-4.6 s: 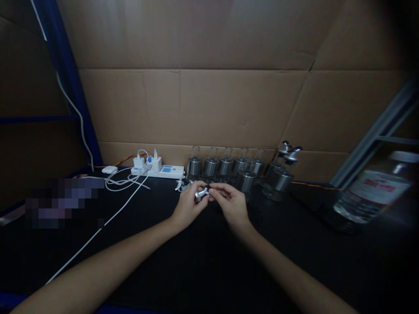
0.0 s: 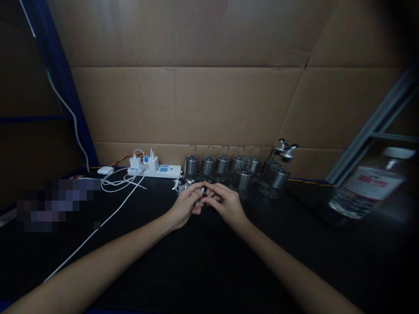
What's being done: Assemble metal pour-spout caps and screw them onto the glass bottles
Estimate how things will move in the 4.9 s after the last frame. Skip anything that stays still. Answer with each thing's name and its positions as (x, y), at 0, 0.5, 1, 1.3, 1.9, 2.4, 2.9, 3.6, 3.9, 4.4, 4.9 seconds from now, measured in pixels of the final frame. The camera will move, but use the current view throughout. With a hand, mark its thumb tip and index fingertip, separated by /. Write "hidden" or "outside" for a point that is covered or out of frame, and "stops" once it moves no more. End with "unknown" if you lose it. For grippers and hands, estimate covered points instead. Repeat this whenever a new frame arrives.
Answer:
metal pour spout: (202, 190) (198, 191) (201, 190) (201, 191) (202, 193) (199, 190) (199, 189) (193, 186) (196, 187) (201, 191) (203, 195)
left hand: (204, 190)/(207, 184) (202, 191)/(202, 181) (206, 192)/(203, 182) (207, 194)/(204, 182) (209, 196)/(203, 180) (202, 188)/(198, 179) (205, 192)/(200, 180) (200, 189)/(189, 183) (202, 191)/(193, 183) (207, 197)/(205, 183) (206, 195)/(208, 194)
right hand: (203, 199)/(201, 183) (204, 198)/(203, 180) (201, 201)/(199, 182) (205, 199)/(202, 183) (204, 202)/(201, 181) (229, 205)/(231, 203) (239, 226)/(239, 217) (213, 201)/(214, 193) (209, 199)/(209, 191) (211, 194)/(210, 186) (214, 196)/(208, 190)

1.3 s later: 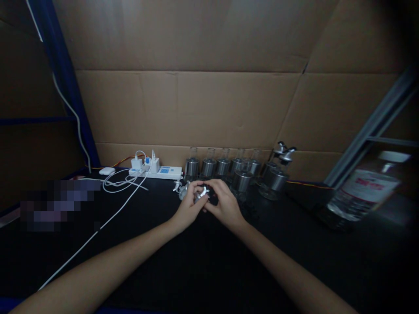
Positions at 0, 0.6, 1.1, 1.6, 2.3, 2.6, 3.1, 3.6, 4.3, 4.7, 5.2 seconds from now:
metal pour spout: (202, 192) (202, 194) (200, 191) (200, 190) (194, 187) (197, 189) (202, 192) (203, 196) (203, 197) (205, 200) (204, 194)
left hand: (208, 195)/(205, 184) (210, 197)/(203, 181) (203, 189)/(199, 180) (206, 193)/(201, 182) (201, 190)/(190, 185) (203, 192)/(194, 184) (207, 198)/(205, 185) (207, 197)/(209, 195) (209, 201)/(211, 192) (210, 205)/(209, 192) (208, 199)/(209, 186)
right hand: (206, 200)/(203, 185) (205, 203)/(202, 183) (230, 206)/(231, 204) (239, 227)/(239, 218) (214, 203)/(215, 194) (209, 201)/(209, 192) (212, 196)/(210, 188) (214, 197)/(209, 192) (214, 200)/(208, 194) (211, 203)/(210, 197) (210, 196)/(210, 190)

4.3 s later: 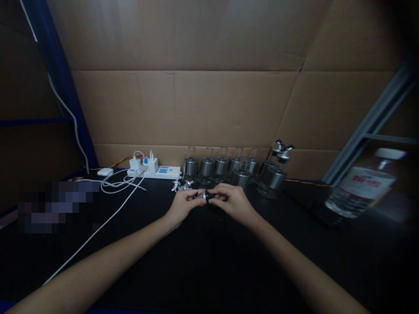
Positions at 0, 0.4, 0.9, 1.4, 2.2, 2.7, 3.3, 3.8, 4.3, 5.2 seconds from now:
right hand: (212, 199)/(206, 194) (209, 202)/(208, 197) (209, 195)/(208, 190) (211, 196)/(202, 191) (209, 189)/(204, 184) (207, 192)/(202, 187) (208, 189)/(203, 189) (208, 193)/(202, 186) (208, 194)/(204, 189) (205, 197)/(204, 190)

